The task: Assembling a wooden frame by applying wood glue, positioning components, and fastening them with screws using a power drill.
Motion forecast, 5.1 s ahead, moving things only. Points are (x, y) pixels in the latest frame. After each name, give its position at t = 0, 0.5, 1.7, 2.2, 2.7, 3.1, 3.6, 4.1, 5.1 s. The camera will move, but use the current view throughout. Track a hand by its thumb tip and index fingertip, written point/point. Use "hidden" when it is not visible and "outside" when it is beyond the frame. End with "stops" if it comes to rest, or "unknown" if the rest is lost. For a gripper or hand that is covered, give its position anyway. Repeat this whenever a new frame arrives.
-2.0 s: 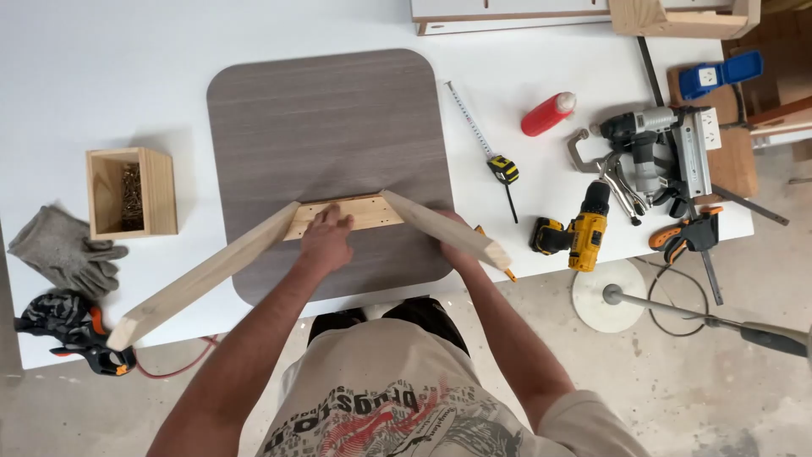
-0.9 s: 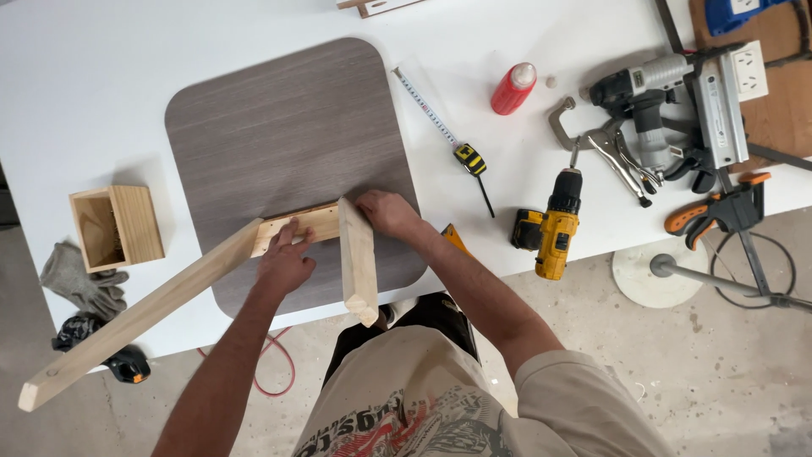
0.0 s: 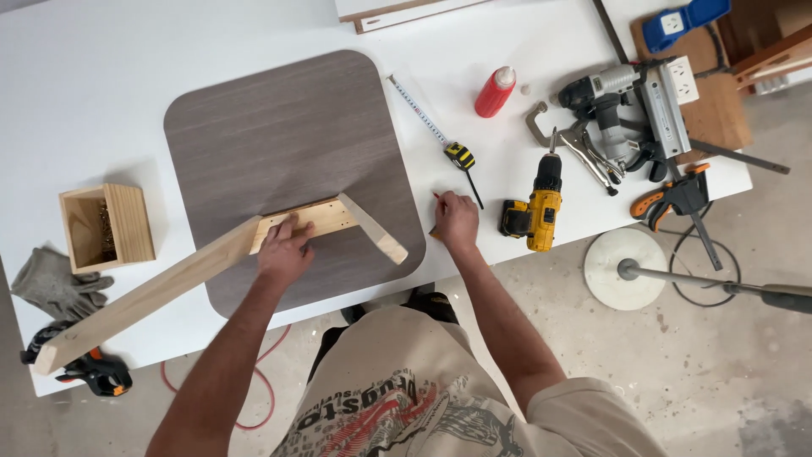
wooden leg frame: (308, 221) (313, 220) (18, 370) outside outside outside outside outside outside
red glue bottle: (495, 93) (495, 93) (495, 84) (415, 100) (275, 407) outside outside outside outside
short red pencil: (438, 197) hidden (429, 216) (429, 216) hidden hidden hidden hidden hidden
left hand: (309, 249)/(313, 226) (318, 239)/(305, 206) outside/(63, 319) outside/(77, 435) outside outside outside outside outside
right hand: (442, 205)/(442, 203) (423, 240)/(420, 237) (468, 88)/(509, 78) (409, 122)/(433, 108) (260, 419)/(269, 344) outside outside outside outside

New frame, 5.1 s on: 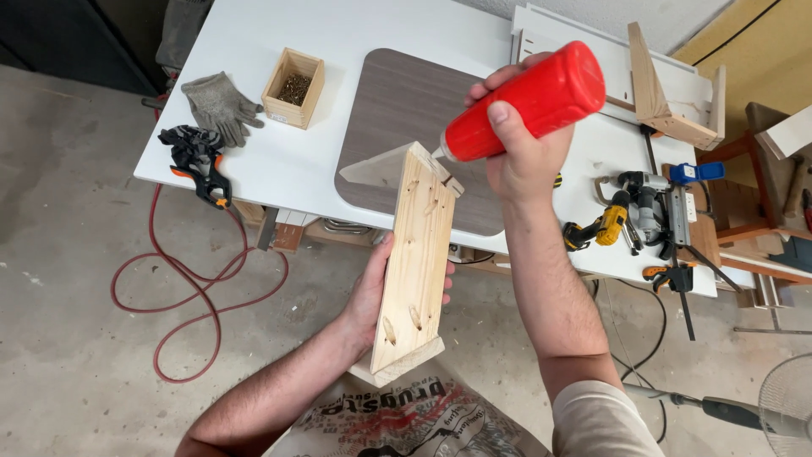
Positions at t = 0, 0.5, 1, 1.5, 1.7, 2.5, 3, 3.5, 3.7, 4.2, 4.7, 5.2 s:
wooden leg frame: (416, 260) (411, 272) (409, 261) (409, 258) (410, 254) (400, 227) (397, 172) (394, 164) (391, 163) (391, 166) (398, 172) (410, 193)
red glue bottle: (524, 104) (535, 102) (514, 82) (505, 74) (509, 77) (512, 89) (486, 190) (468, 188) (479, 178) (500, 167) (472, 163) (511, 69)
left hand: (389, 233)/(448, 251) (382, 243)/(444, 260) (380, 234)/(443, 252) (382, 230)/(443, 250) (380, 228)/(441, 245) (370, 200)/(430, 213) (369, 142)/(427, 174) (370, 142)/(419, 161) (366, 137)/(418, 159) (366, 135)/(416, 156) (382, 135)/(418, 156) (382, 160)/(442, 186)
right hand: (494, 107)/(525, 70) (518, 97)/(537, 62) (493, 77)/(512, 51) (481, 67)/(496, 49) (485, 68)/(498, 54) (484, 84)/(507, 62) (466, 205)/(474, 158) (443, 195)/(456, 151) (453, 181)/(469, 142) (475, 176)/(499, 135) (449, 164)/(465, 132) (497, 53)/(514, 41)

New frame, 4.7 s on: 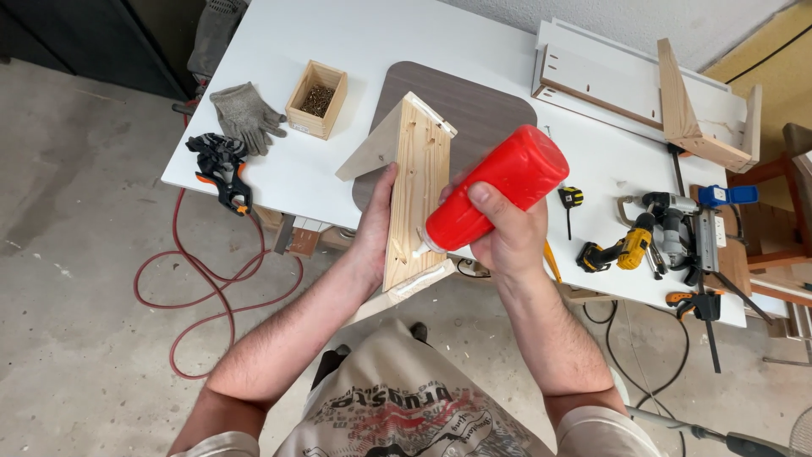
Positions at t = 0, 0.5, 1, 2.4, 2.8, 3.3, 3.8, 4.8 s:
wooden leg frame: (419, 193) (430, 215) (432, 226) (431, 228) (432, 232) (427, 230) (427, 231) (407, 170)
red glue bottle: (496, 190) (540, 99) (538, 94) (513, 181) (546, 153) (546, 189) (534, 190) (535, 225)
left hand: (405, 158)/(439, 176) (403, 182)/(463, 209) (407, 191)/(464, 217) (406, 195)/(454, 214) (408, 197)/(458, 218) (402, 193)/(454, 215) (401, 197)/(449, 218) (393, 149)/(423, 162)
right hand: (472, 191)/(490, 158) (527, 82)/(544, 70) (515, 82)/(539, 65) (490, 177)/(514, 150) (532, 137)/(556, 123) (529, 179)/(555, 154) (505, 184)/(536, 158) (548, 221)/(525, 219)

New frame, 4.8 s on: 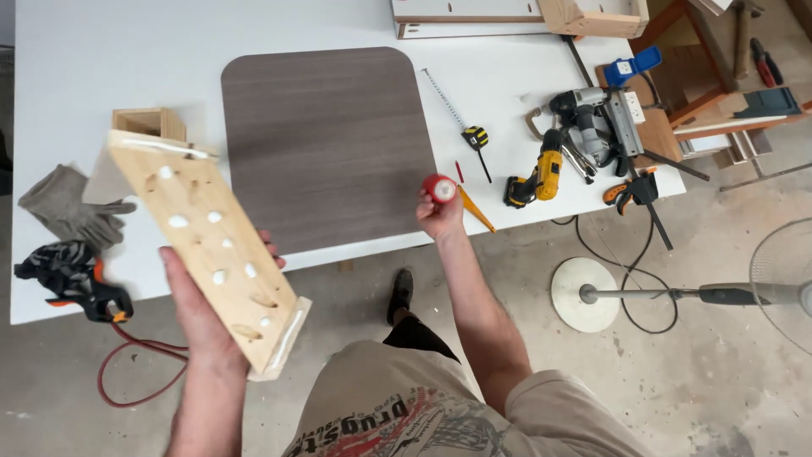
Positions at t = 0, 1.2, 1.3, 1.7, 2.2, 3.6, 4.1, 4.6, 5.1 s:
wooden leg frame: (209, 248) (217, 84) (181, 76) (138, 87) (228, 86) (337, 174) stops
red glue bottle: (439, 190) (482, 91) stops
left hand: (161, 245)/(238, 219) (194, 65)/(237, 84) (147, 63)/(208, 81) (107, 80)/(159, 94) (217, 88)/(234, 72) (338, 193)/(347, 169) (324, 195)/(339, 170) stops
right hand: (451, 180)/(428, 188) (397, 159)/(414, 137) (378, 174)/(404, 139) (213, 319)/(185, 307) (359, 155)/(392, 131) (393, 177)/(400, 178) (392, 181)/(396, 174) stops

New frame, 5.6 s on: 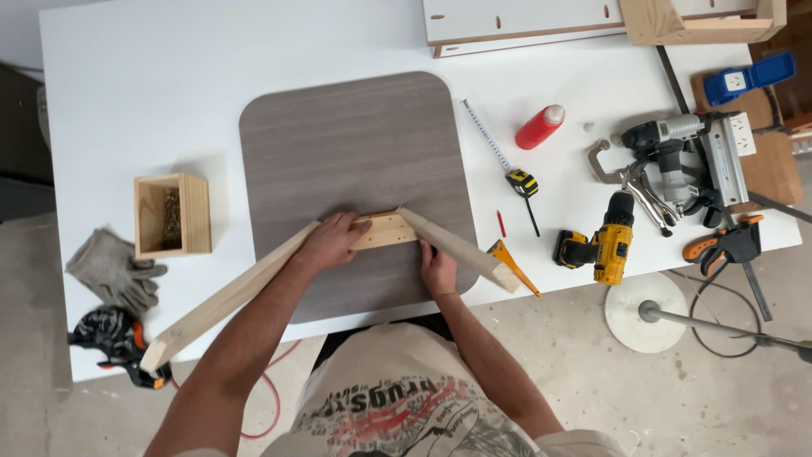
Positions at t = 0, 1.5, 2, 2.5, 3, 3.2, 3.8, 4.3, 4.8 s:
left hand: (353, 251)/(370, 225) (358, 250)/(374, 229) (359, 243)/(376, 226) (372, 228)/(383, 216) (358, 218)/(365, 213) (375, 227)/(383, 224) (352, 242)/(367, 231) (361, 249)/(374, 228) (363, 235)/(363, 220)
right hand: (422, 240)/(430, 235) (434, 244)/(432, 233) (429, 239)/(439, 228) (418, 235)/(435, 236) (410, 258)/(409, 241) (384, 253)/(371, 218) (386, 241)/(378, 218) (386, 229)/(381, 215) (383, 230)/(379, 215)

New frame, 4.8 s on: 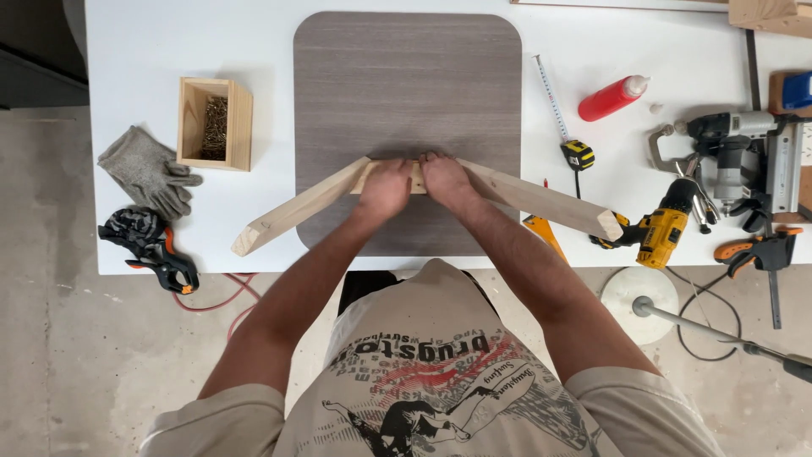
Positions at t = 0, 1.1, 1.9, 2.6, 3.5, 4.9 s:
left hand: (407, 179)/(409, 164) (413, 139)/(405, 119) (408, 154)/(403, 120) (406, 151)/(403, 123) (382, 227)/(381, 220) (356, 188)/(345, 191)
right hand: (428, 177)/(425, 161) (428, 183)/(425, 163) (390, 142)/(398, 119) (387, 144)/(396, 119) (476, 211)/(486, 212) (473, 203)/(476, 190)

